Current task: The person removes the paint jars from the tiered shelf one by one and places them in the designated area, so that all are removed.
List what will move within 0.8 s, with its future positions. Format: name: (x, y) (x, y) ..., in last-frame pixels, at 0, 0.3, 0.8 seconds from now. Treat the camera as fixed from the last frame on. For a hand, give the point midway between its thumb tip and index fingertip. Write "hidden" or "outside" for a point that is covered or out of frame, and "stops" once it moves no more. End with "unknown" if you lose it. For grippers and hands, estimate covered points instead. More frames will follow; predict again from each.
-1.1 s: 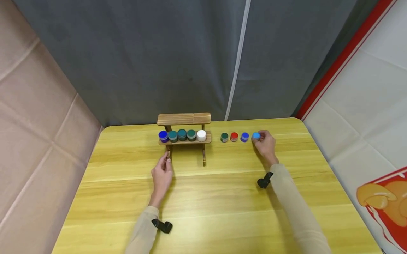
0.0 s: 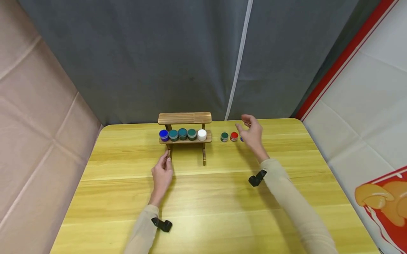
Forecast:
right hand: (240, 121) (229, 121) (215, 125)

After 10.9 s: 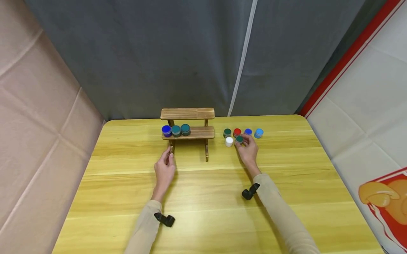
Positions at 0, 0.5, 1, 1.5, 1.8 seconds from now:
right hand: (239, 139) (238, 132) (228, 126) (216, 125) (210, 125)

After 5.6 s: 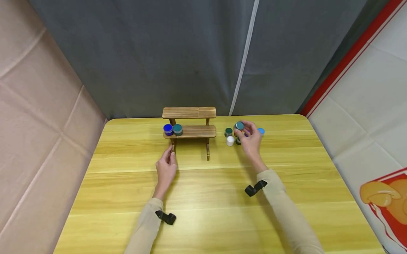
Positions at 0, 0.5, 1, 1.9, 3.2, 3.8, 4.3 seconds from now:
dark teal paint jar: hidden (250, 129) (253, 132) (252, 139) hidden hidden (250, 140)

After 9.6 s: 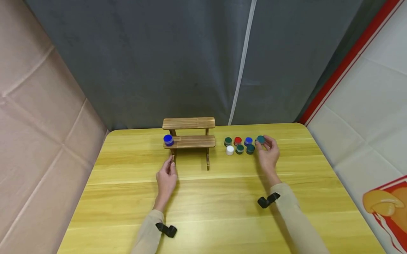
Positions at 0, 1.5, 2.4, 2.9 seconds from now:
teal paint jar: (261, 140) (261, 149) stops
right hand: (261, 139) (263, 142) (238, 128) (221, 124)

